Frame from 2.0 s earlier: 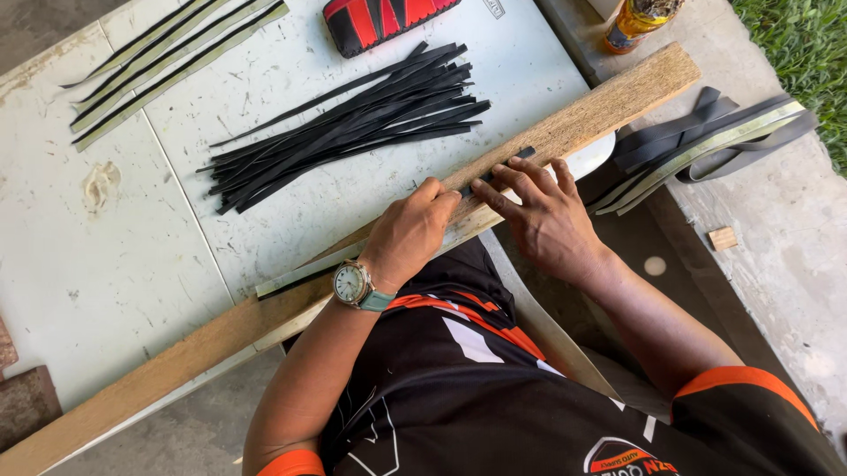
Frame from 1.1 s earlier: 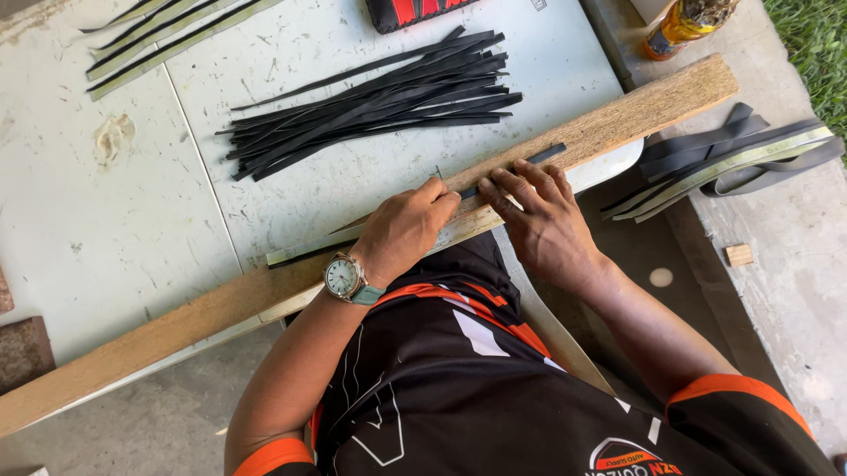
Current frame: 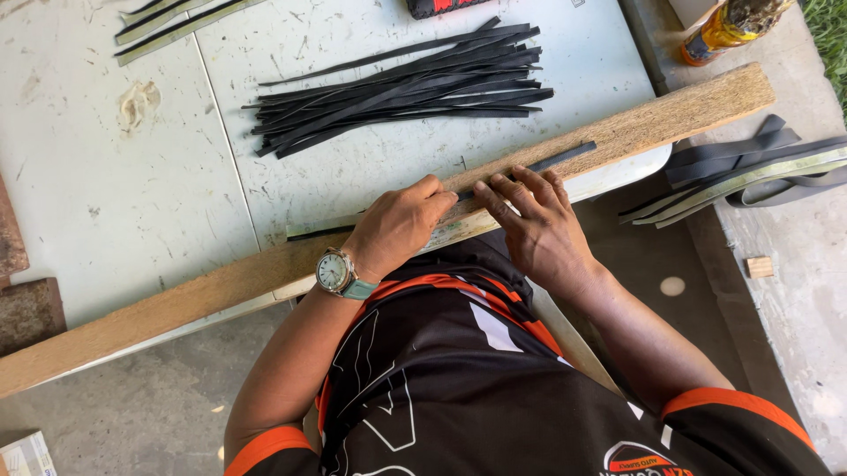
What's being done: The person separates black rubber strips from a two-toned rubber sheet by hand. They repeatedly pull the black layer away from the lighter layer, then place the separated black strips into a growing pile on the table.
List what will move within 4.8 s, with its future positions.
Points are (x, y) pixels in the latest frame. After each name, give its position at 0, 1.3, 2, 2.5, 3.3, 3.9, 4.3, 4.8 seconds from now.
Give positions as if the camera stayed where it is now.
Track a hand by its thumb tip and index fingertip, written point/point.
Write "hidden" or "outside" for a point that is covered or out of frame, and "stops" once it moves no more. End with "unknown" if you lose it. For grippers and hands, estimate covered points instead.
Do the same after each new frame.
black rubber strip with pale green side: (450, 198) (505, 163) (503, 167) (491, 173) (502, 166) (509, 171) (507, 165) (500, 172)
left hand: (440, 208)/(454, 196) (488, 175)/(492, 167) (477, 184)/(487, 170) (464, 187)/(475, 175) (456, 195)/(449, 199) (434, 206)/(439, 195) (421, 202)/(433, 192) (399, 211)/(413, 199)
right hand: (509, 218)/(479, 185) (624, 139)/(609, 92) (538, 199)/(511, 160) (522, 201)/(500, 160) (517, 206)/(479, 171) (499, 225)/(467, 180) (501, 217)/(463, 180) (473, 221)/(441, 188)

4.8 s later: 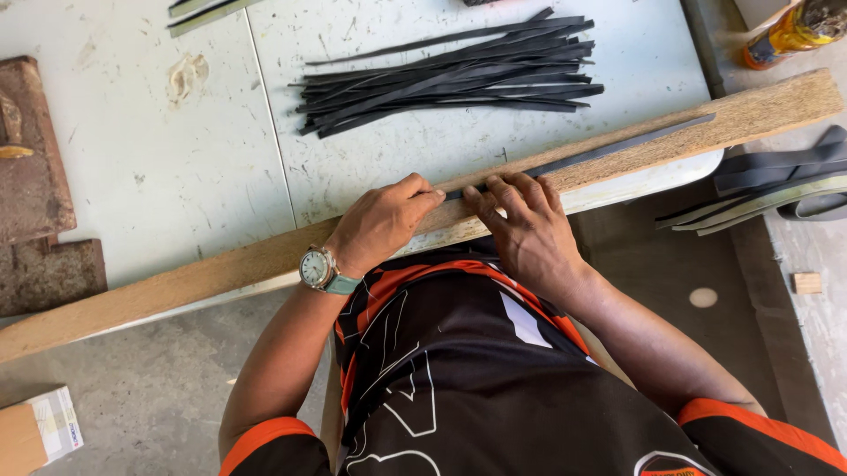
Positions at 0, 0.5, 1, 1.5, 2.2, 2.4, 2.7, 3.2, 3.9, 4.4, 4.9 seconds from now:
black rubber strip with pale green side: (532, 173) (538, 164) (558, 156) (606, 150) (632, 142) (625, 140) (623, 140) (620, 145) (628, 141) (640, 137) (637, 130)
left hand: (426, 206)/(441, 195) (433, 206)/(434, 199) (419, 208)/(439, 182) (465, 189)/(469, 178) (482, 189)/(494, 176) (476, 186)/(488, 176) (475, 187)/(485, 177) (461, 189)/(471, 180) (453, 191)/(461, 185) (443, 203)/(451, 185) (462, 211)/(461, 167)
right hand: (500, 222)/(470, 185) (488, 222)/(458, 183) (665, 181)/(638, 125) (764, 102)/(735, 98) (550, 214)/(525, 170) (541, 214)/(516, 169) (537, 215)/(513, 170) (522, 220)/(497, 171) (518, 208)/(483, 175) (519, 216)/(491, 168) (503, 210)/(479, 168)

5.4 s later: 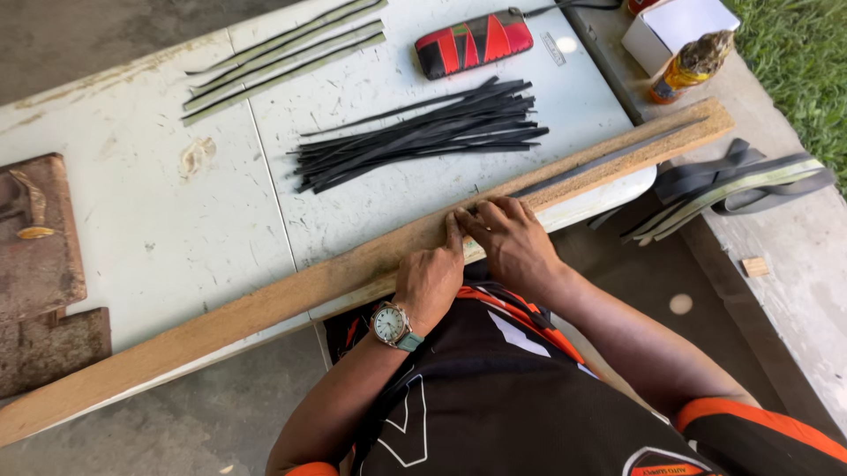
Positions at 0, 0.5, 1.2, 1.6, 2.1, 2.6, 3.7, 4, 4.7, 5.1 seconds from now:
black rubber strip with pale green side: (582, 168) (582, 166) (583, 171) (579, 171) (578, 172) (570, 167) (452, 158) stops
pale green and black rubber strip: (283, 77) (283, 77) (283, 77) (283, 77) (283, 77) (283, 77) (283, 77) (283, 77) (235, 77) (262, 107)
left hand: (448, 252)/(451, 212) (444, 255)/(449, 213) (443, 264)/(448, 214) (446, 266)/(448, 216) (446, 250)/(447, 223) (453, 223)/(450, 216) (365, 203)/(338, 167) (385, 231)/(372, 201) (338, 196)/(336, 179) (374, 90)/(373, 90)
right hand: (494, 240)/(466, 207) (540, 225)/(504, 192) (651, 182)/(615, 146) (704, 165)/(670, 123) (728, 148)/(707, 100) (708, 132)/(698, 117) (471, 71)/(446, 52) (389, 69)/(356, 46) (377, 59)/(374, 56) (445, 166)/(439, 152)

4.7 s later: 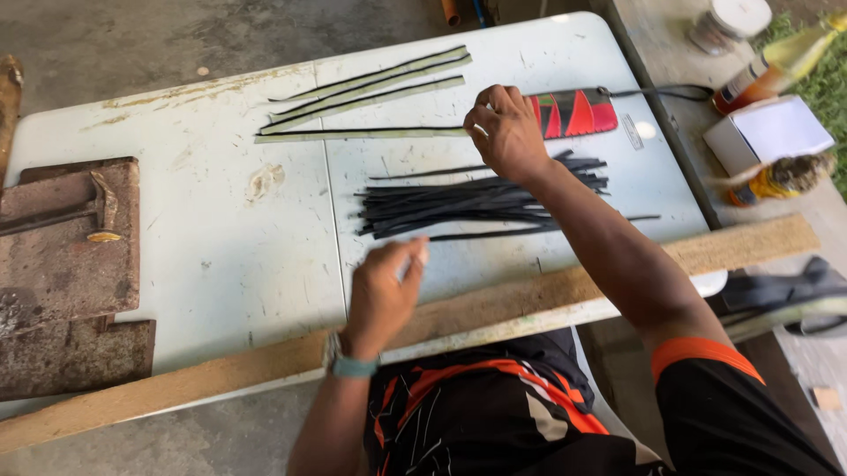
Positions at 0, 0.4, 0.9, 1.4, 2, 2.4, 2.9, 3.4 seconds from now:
pale green and black rubber strip: (364, 132) (365, 153) (354, 141) (546, 195) (514, 298) (525, 296) (509, 300) (483, 302)
left hand: (425, 254)/(425, 237) (462, 155)/(460, 155) (450, 138)/(446, 139) (572, 206)/(560, 205) (409, 308)/(402, 303) (417, 322)/(408, 320) (395, 319)/(382, 317) (368, 340)/(344, 320)
right hand: (473, 130)/(471, 127) (533, 242)/(531, 228) (555, 259)/(552, 242) (560, 244)/(557, 183) (651, 283)/(643, 268) (666, 262)/(650, 248) (676, 252)/(669, 241) (650, 273)/(637, 253)

